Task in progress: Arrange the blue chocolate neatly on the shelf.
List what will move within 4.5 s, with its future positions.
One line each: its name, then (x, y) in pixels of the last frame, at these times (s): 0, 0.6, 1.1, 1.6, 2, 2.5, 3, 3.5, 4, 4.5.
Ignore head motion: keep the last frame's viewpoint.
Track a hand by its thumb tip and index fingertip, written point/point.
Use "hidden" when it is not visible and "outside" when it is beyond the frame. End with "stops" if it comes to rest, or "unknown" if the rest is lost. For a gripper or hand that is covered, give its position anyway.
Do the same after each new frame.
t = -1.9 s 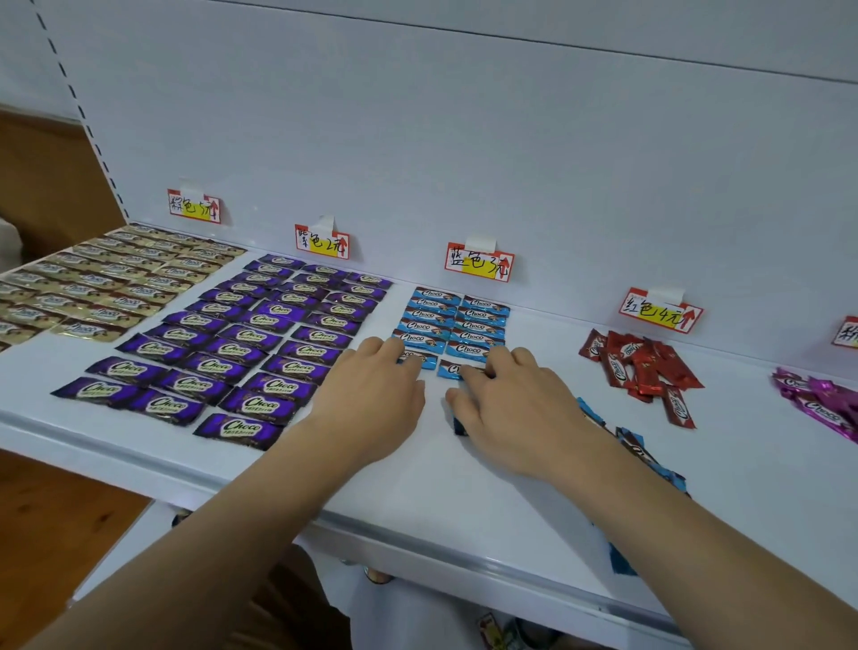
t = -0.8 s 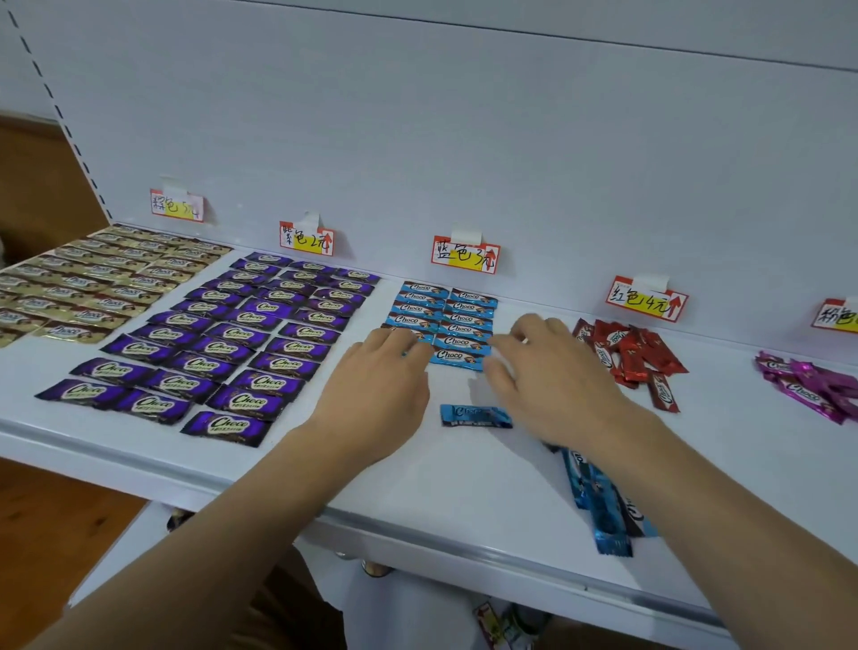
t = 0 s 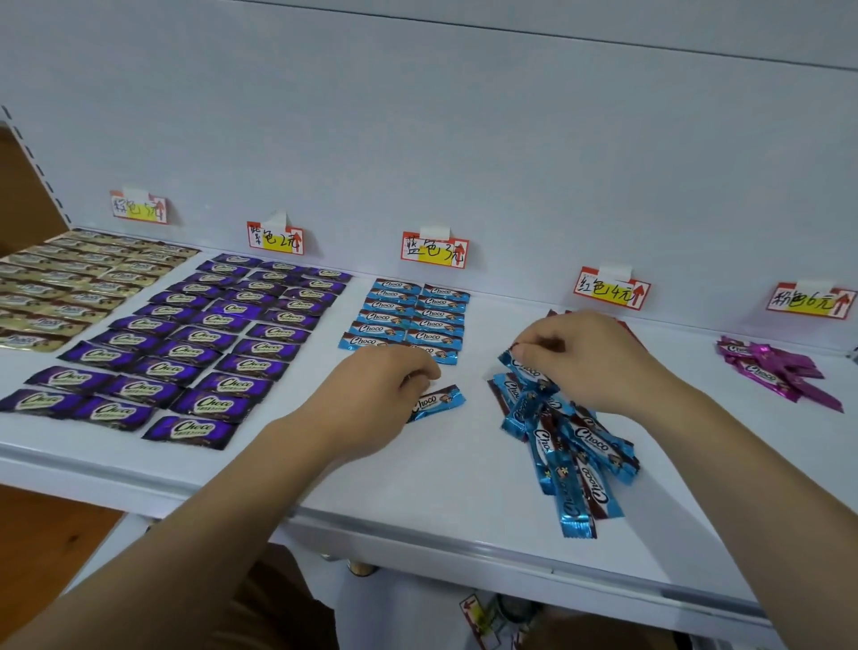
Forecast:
blue Choco packet: (434, 402) (393, 391) (369, 363) (367, 361) (369, 362) (359, 359) stops
blue Choco packet: (527, 373) (451, 402) (422, 374) stops
blue Choco packet: hidden hidden hidden hidden hidden (506, 387) (511, 388) (445, 381) (410, 409) (366, 389)
blue Choco packet: hidden hidden hidden hidden hidden (593, 438) (615, 424) (568, 379) (460, 412) (417, 396)
left hand: (426, 375)/(438, 373) (390, 386)/(407, 369) (385, 380)/(385, 352) (381, 382)/(378, 351) (380, 386)/(375, 353) (515, 421)/(511, 394) (522, 399)/(494, 412) (432, 384)/(448, 369) (391, 417)/(405, 401) (367, 402)/(368, 379)
right hand: (516, 347)/(510, 356) (458, 378)/(448, 375) (406, 401)/(427, 381) (402, 396)/(420, 370) (401, 396)/(421, 364) (595, 402)/(582, 386) (604, 430)/(597, 424) (579, 385)/(566, 364) (481, 399)/(465, 390) (420, 423)/(431, 422)

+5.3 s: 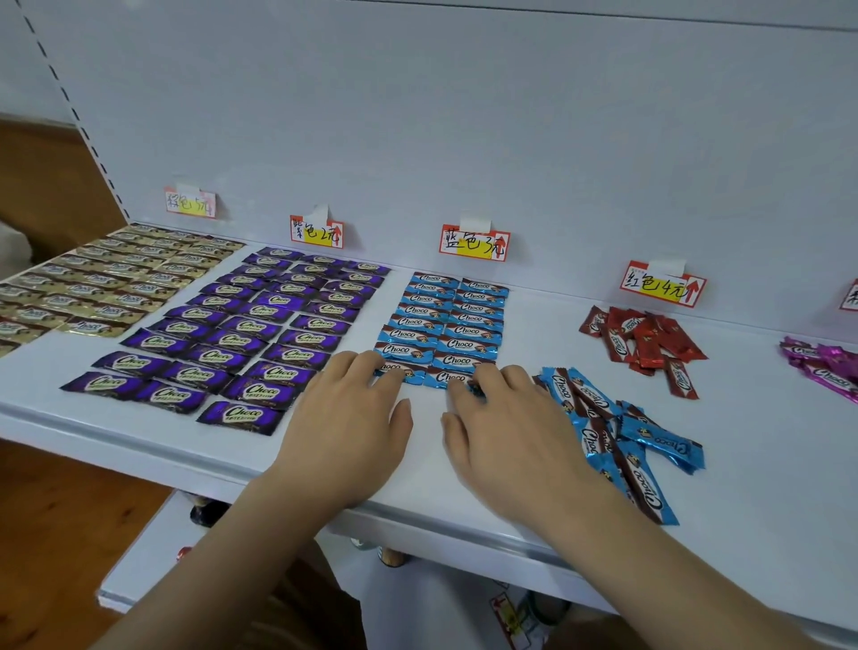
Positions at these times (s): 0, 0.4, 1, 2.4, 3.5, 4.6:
blue Choco packet: hidden hidden (578, 377) (549, 335) (540, 311) (538, 297)
blue Choco packet: hidden hidden (563, 399) (557, 363) (551, 352) (532, 329)
left hand: (410, 394)/(406, 358) (437, 407)/(444, 378) (559, 391)/(566, 375) (542, 367)/(558, 343) (542, 363)/(547, 343) (547, 360)/(539, 357)
right hand: (447, 410)/(459, 394) (512, 393)/(506, 371) (589, 395)/(583, 367) (577, 345)/(541, 333) (558, 326)/(539, 321) (557, 345)/(540, 338)

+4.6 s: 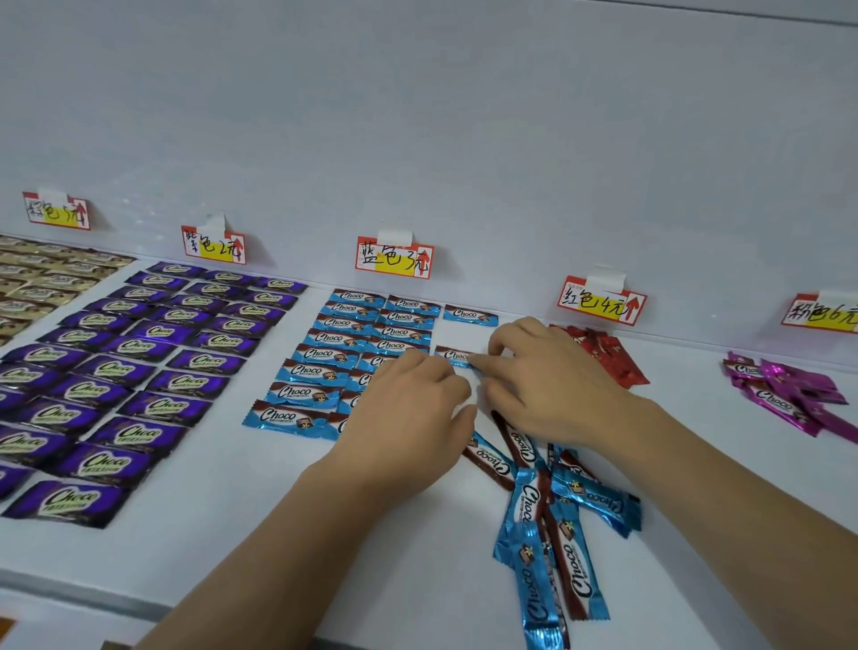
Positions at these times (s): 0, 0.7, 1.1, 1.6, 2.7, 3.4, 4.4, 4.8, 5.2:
blue Choco packet: (460, 358) (460, 331) stops
blue Choco packet: (516, 441) (516, 441) (516, 441) (516, 421) (494, 405) (455, 348) (464, 348) stops
blue Choco packet: (491, 458) (484, 455) (483, 456) (481, 441) (482, 453) (472, 424) (457, 373) (453, 364) (462, 365)
left hand: (473, 397)/(468, 389) (505, 449)/(490, 420) (500, 464)/(493, 426) (491, 442)/(493, 414) (490, 449)/(496, 410) (474, 449)/(471, 415) (477, 489)/(478, 428) (476, 484)/(477, 430) (480, 479)/(485, 435)
right hand: (485, 378)/(474, 363) (487, 348)/(479, 330) (503, 346)/(499, 318) (514, 422)/(507, 401) (521, 399)/(505, 375) (472, 380)/(469, 359) (485, 407)/(472, 380) (475, 400)/(465, 360) (503, 386)/(492, 360)

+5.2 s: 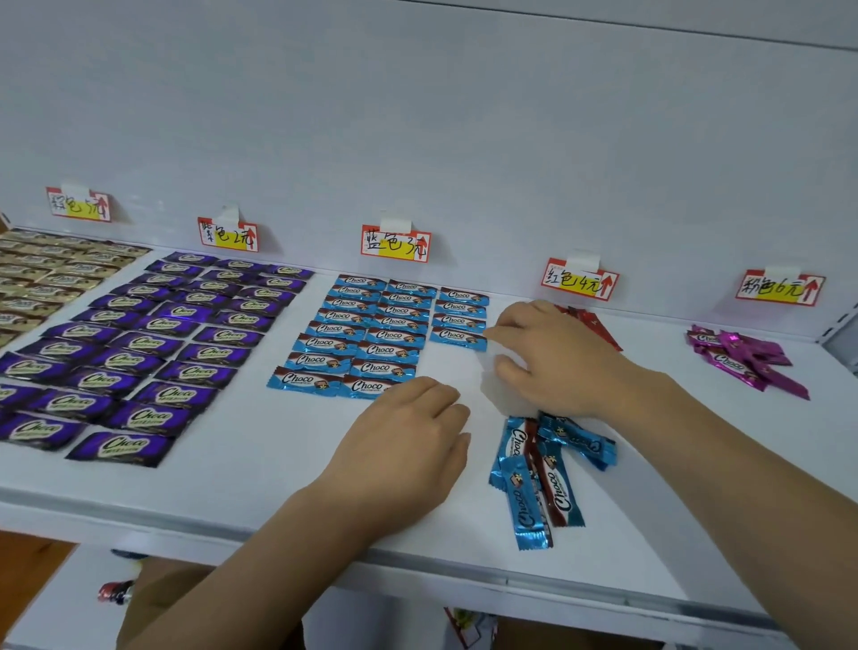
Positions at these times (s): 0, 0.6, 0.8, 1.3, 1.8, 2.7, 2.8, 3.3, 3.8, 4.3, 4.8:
blue Choco packet: (579, 438) (564, 426) (572, 405) (490, 395) (499, 377) (451, 357) (449, 353) (448, 352) (457, 353) stops
blue Choco packet: (526, 505) (494, 460) (482, 441) (456, 434) (439, 439) (452, 429) (455, 429) (455, 426) (450, 417) (448, 371) (454, 369)
left hand: (477, 424)/(480, 392) (517, 466)/(506, 419) (466, 428)/(479, 415) (442, 424)/(465, 409) (455, 442)/(454, 398) (437, 461)/(443, 439) (436, 457)/(442, 435) (438, 454)/(444, 435) (434, 452)/(435, 427) (433, 468)/(428, 474) (496, 468)/(499, 435)
right hand: (494, 352)/(485, 332) (574, 445)/(557, 422) (588, 403)/(564, 392) (518, 377)/(489, 366) (484, 382)/(487, 358) (468, 374)/(459, 365) (456, 371)/(457, 363) (453, 370)/(458, 359) (472, 432)/(451, 414) (470, 382)/(457, 360) (529, 382)/(508, 358)

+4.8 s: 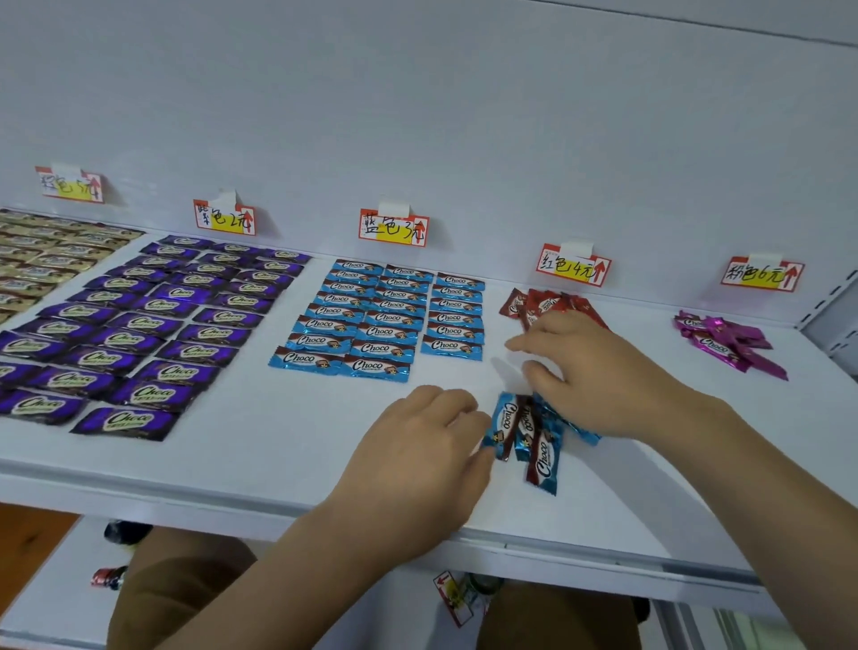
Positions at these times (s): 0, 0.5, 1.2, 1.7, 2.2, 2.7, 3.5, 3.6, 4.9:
blue Choco packet: (503, 425) (454, 421) (403, 437) (353, 417) (297, 393) (298, 384) stops
blue Choco packet: hidden (521, 422) (447, 417) (438, 419) (366, 396) (364, 391) stops
blue Choco packet: hidden hidden (570, 411) (570, 411) (570, 411) (570, 411) hidden hidden (480, 384)
blue Choco packet: (544, 456) (544, 456) (544, 456) (544, 456) (544, 456) (544, 456) (544, 456) (544, 456) (476, 427)
left hand: (495, 440)/(496, 411) (456, 468)/(441, 456) (415, 455)/(400, 434) (355, 462)/(351, 431) (305, 435)/(301, 412) (315, 433)/(304, 403) (400, 454)/(406, 419) (462, 462)/(471, 430) (452, 458)/(451, 448)
right hand: (525, 362)/(505, 339) (494, 435)/(489, 415) (479, 447)/(449, 421) (456, 451)/(457, 439) (346, 434)/(368, 409) (343, 434)/(366, 407) (486, 406)/(480, 393) (549, 404)/(536, 383) (502, 395)/(484, 393)

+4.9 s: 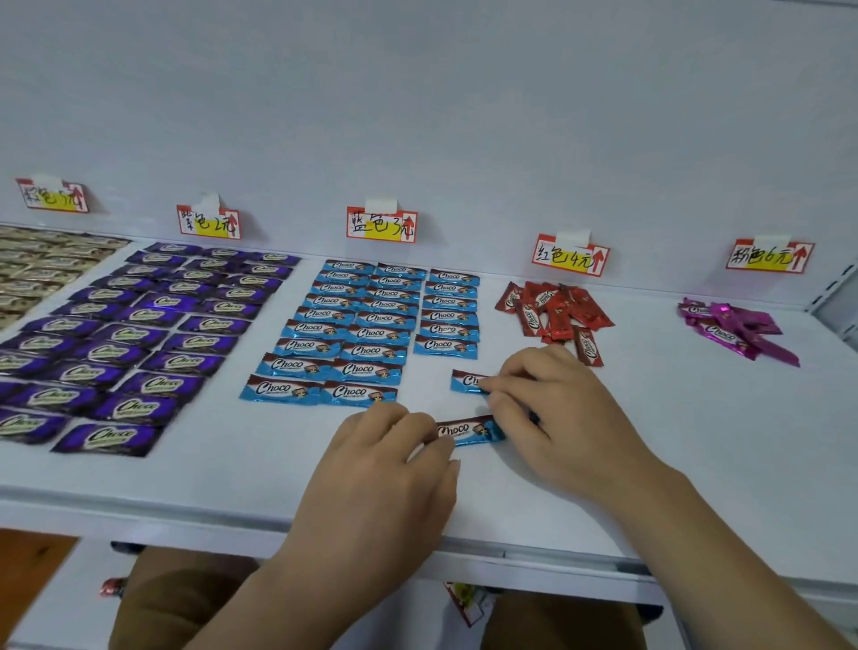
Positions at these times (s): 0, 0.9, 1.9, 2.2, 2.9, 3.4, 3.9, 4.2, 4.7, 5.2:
blue Choco packet: (473, 383) (432, 363) (442, 365) stops
blue Choco packet: (468, 430) (447, 418) (439, 384) stops
blue Choco packet: hidden hidden hidden (542, 404) (533, 403) (519, 419) (472, 414) (430, 407) (433, 406) (438, 407)
left hand: (445, 462)/(445, 452) (438, 464)/(435, 433) (430, 484)/(430, 462) (438, 477)/(428, 468) (480, 467)/(472, 432) (461, 420)/(467, 406) (440, 499)/(418, 461) (417, 505)/(389, 457) stops
right hand: (496, 394)/(480, 392) (452, 382)/(441, 362) (474, 406)/(465, 380) (581, 423)/(548, 398) (555, 392)/(538, 375) (541, 417)/(520, 400) (477, 449)/(473, 424) (436, 446)/(434, 420) (430, 454)/(433, 419) (474, 459)/(481, 408)

